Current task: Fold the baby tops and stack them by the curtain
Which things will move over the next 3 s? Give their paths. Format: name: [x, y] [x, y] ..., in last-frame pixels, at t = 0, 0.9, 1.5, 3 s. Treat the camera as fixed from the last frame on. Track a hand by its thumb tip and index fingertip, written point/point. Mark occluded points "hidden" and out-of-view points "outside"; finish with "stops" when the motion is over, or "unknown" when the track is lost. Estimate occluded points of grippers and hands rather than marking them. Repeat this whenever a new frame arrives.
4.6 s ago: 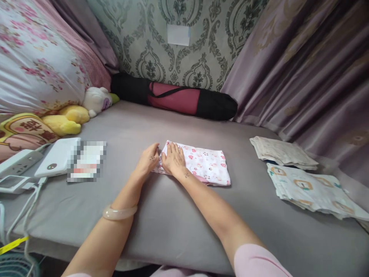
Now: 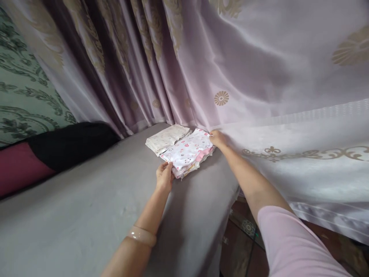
left hand: [173, 162]/[170, 162] [172, 167]/[170, 168] [174, 170]/[172, 169] outside
right hand: [212, 137]/[209, 135] [193, 137]/[193, 137] [174, 154]/[175, 149] [101, 245]/[103, 231]

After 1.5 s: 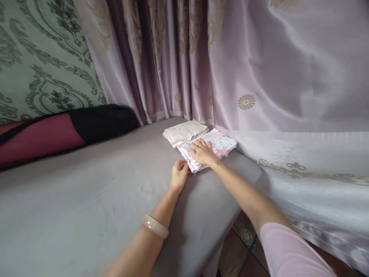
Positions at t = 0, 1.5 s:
left hand: [189, 164]/[188, 162] outside
right hand: [191, 149]/[191, 144] [121, 213]/[122, 202]

